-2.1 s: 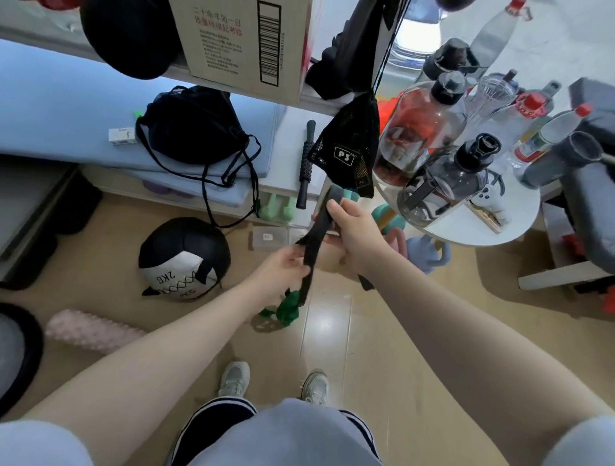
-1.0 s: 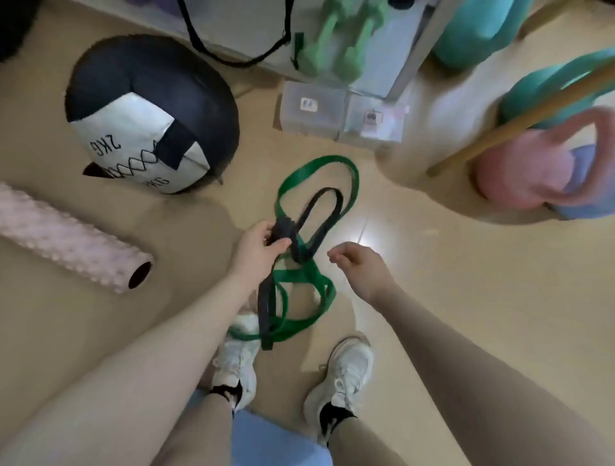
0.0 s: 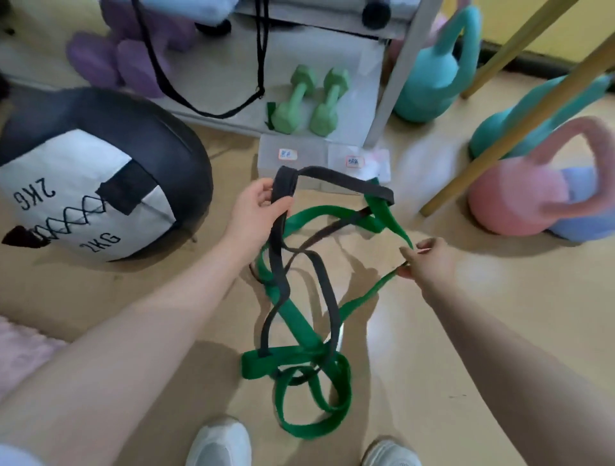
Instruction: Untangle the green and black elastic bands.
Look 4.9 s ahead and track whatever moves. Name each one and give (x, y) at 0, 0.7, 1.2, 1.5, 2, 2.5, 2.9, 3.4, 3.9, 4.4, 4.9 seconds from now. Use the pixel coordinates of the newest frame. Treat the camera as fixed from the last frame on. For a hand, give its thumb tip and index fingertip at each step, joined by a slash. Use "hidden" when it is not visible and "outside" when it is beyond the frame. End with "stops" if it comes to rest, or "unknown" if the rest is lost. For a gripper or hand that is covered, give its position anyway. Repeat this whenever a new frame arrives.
green elastic band: (306, 325) (296, 304) (345, 308) (309, 331) (340, 297) (350, 285) (343, 287) (361, 255) (375, 313) (389, 311) (298, 255)
black elastic band: (293, 255) (291, 269) (291, 259) (283, 266) (285, 264) (296, 254) (290, 255) (277, 252) (274, 256) (280, 251) (268, 246)
left hand: (290, 197)/(287, 183) (329, 338)/(352, 327) (281, 303)/(294, 299) (285, 379)/(296, 353) (259, 359)/(262, 366) (256, 329)/(267, 334) (253, 360)/(271, 355) (237, 349)/(258, 343) (214, 321)/(231, 311) (325, 299)/(323, 288) (296, 281)/(292, 273)
right hand: (402, 247)/(414, 247) (349, 331)/(352, 323) (431, 296)/(432, 291) (321, 331)/(311, 309) (368, 286)/(365, 287) (392, 314)/(389, 285) (348, 291)/(360, 280) (377, 197)/(365, 199) (432, 319)/(437, 316) (344, 285)/(347, 280) (318, 257)/(303, 264)

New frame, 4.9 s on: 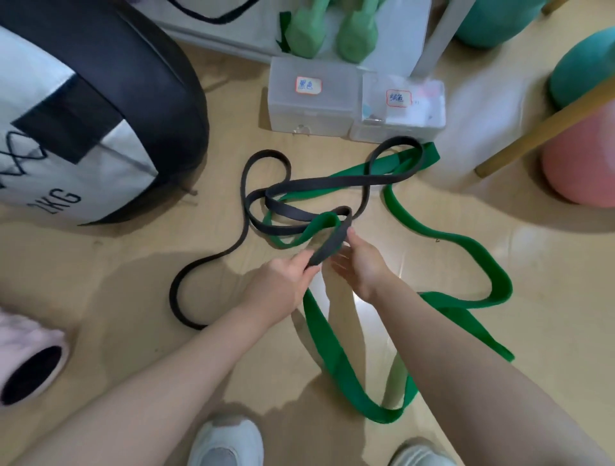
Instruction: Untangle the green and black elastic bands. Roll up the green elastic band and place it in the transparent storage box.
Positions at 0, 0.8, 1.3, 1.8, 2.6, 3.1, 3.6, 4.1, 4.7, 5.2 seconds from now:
green elastic band: (322, 225) (372, 362) (394, 201) (380, 224) (334, 247) (403, 254) (399, 267) (414, 285) (426, 291) (481, 321)
black elastic band: (283, 213) (253, 231) (261, 199) (267, 206) (241, 227) (246, 229) (246, 241) stops
left hand: (321, 261)/(314, 248) (257, 260)/(257, 250) (346, 213)/(331, 167) (325, 205)/(322, 191) (262, 206)/(259, 195) (285, 226)/(279, 215) (286, 256)/(295, 242) (405, 257)/(412, 251) (417, 278)/(405, 255) (457, 344)/(399, 338)
right hand: (346, 227)/(327, 235) (324, 350)/(331, 357) (390, 214)/(390, 207) (388, 225)/(386, 227) (350, 259)/(345, 255) (412, 278)/(418, 262) (389, 275)/(415, 255) (491, 292)/(484, 276) (467, 322)/(441, 307) (546, 320)/(546, 311)

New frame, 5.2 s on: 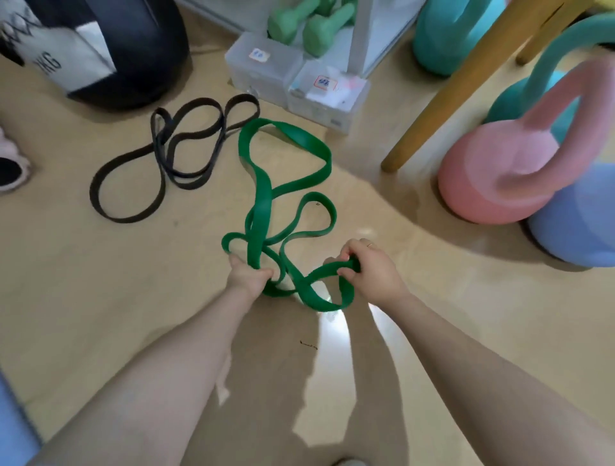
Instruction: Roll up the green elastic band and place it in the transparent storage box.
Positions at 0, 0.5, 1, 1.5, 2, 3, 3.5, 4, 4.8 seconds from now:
green elastic band: (274, 235) (317, 186) (302, 205) (303, 212) (308, 213) (310, 205) hidden hidden hidden
left hand: (274, 271)/(237, 254) (314, 192)/(306, 202) (293, 253)/(281, 245) (327, 346)/(324, 335) (298, 313)/(308, 307) (377, 264)/(383, 268) unknown
right hand: (340, 267)/(342, 259) (350, 338)/(344, 318) (378, 259)/(394, 241) (351, 312)/(344, 290) (368, 370)/(369, 342) (392, 256)/(388, 247) unknown

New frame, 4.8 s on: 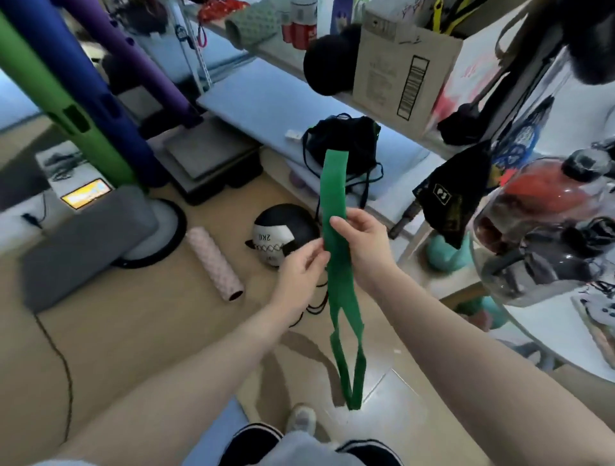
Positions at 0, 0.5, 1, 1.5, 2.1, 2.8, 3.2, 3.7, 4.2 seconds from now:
green elastic band: (340, 269) (307, 256) (304, 264) (352, 282) (347, 299) (367, 309) (366, 302) (359, 306) (376, 305)
left hand: (326, 250)/(333, 234) (296, 239)/(299, 233) (289, 249)/(306, 251) (354, 283)/(360, 276) (337, 268)/(350, 274) (359, 297)/(371, 299) (343, 262)/(352, 263) (356, 289)/(367, 286) (373, 266)/(385, 259)
right hand: (330, 220)/(328, 216) (316, 259)/(299, 259) (295, 238)/(301, 248) (351, 257)/(346, 262) (354, 291)/(351, 288) (375, 275)/(363, 275) (352, 318)/(362, 304) (368, 267)/(359, 263) (373, 285)/(376, 266)

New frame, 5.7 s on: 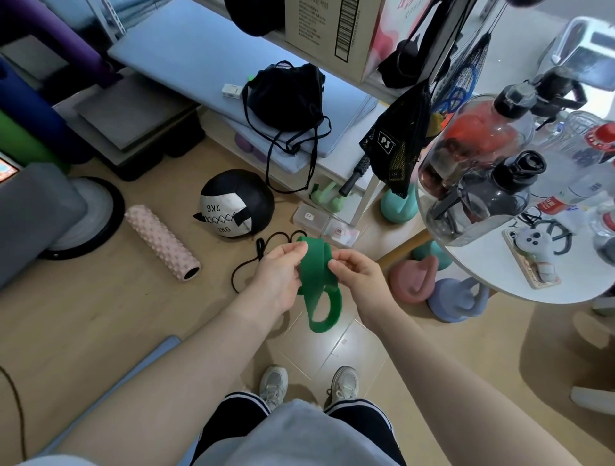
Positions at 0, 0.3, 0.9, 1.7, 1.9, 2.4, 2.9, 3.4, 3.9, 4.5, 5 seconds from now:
green elastic band: (316, 277) (315, 278) (324, 273) (314, 286) (316, 290) (311, 268) (310, 254) (299, 244) (315, 239) (316, 276) (303, 270)
left hand: (306, 245)/(307, 245) (309, 244)/(309, 240) (320, 240)/(327, 239) (298, 242)/(308, 244) (305, 280)/(312, 272) (293, 244)/(299, 237) (266, 242)/(259, 241) (261, 223)/(258, 218) (307, 206)/(314, 201) (309, 229)/(311, 227) (295, 230)/(308, 231)
right hand: (330, 263)/(324, 260) (316, 260)/(315, 253) (343, 226)/(327, 234) (302, 239)/(311, 238) (306, 258)/(305, 255) (343, 276)/(341, 283) (375, 280)/(367, 259) (360, 271)/(354, 261) (333, 226)/(320, 217) (309, 244)/(308, 233) (304, 242)/(294, 230)

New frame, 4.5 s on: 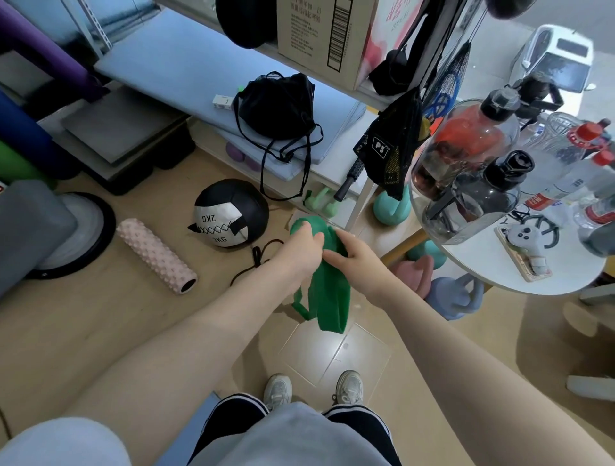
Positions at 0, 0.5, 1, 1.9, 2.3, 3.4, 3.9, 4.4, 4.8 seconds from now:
green elastic band: (327, 279) (314, 273) (310, 254) (303, 218) (299, 258) (325, 294) (319, 293) (310, 282) (314, 289)
left hand: (317, 233)/(318, 232) (305, 235)/(317, 235) (293, 222)/(301, 213) (292, 203)/(289, 195) (309, 279)/(308, 276) (342, 332)/(341, 328) (337, 321)/(336, 321) (318, 303)/(322, 302) (322, 317)/(321, 324)
right hand: (320, 248)/(317, 237) (313, 246)/(303, 235) (299, 225)/(301, 210) (308, 224)/(315, 220) (309, 273)/(309, 270) (348, 336)/(350, 333) (348, 337)/(349, 334) (338, 328)/(340, 326) (336, 342)/(336, 339)

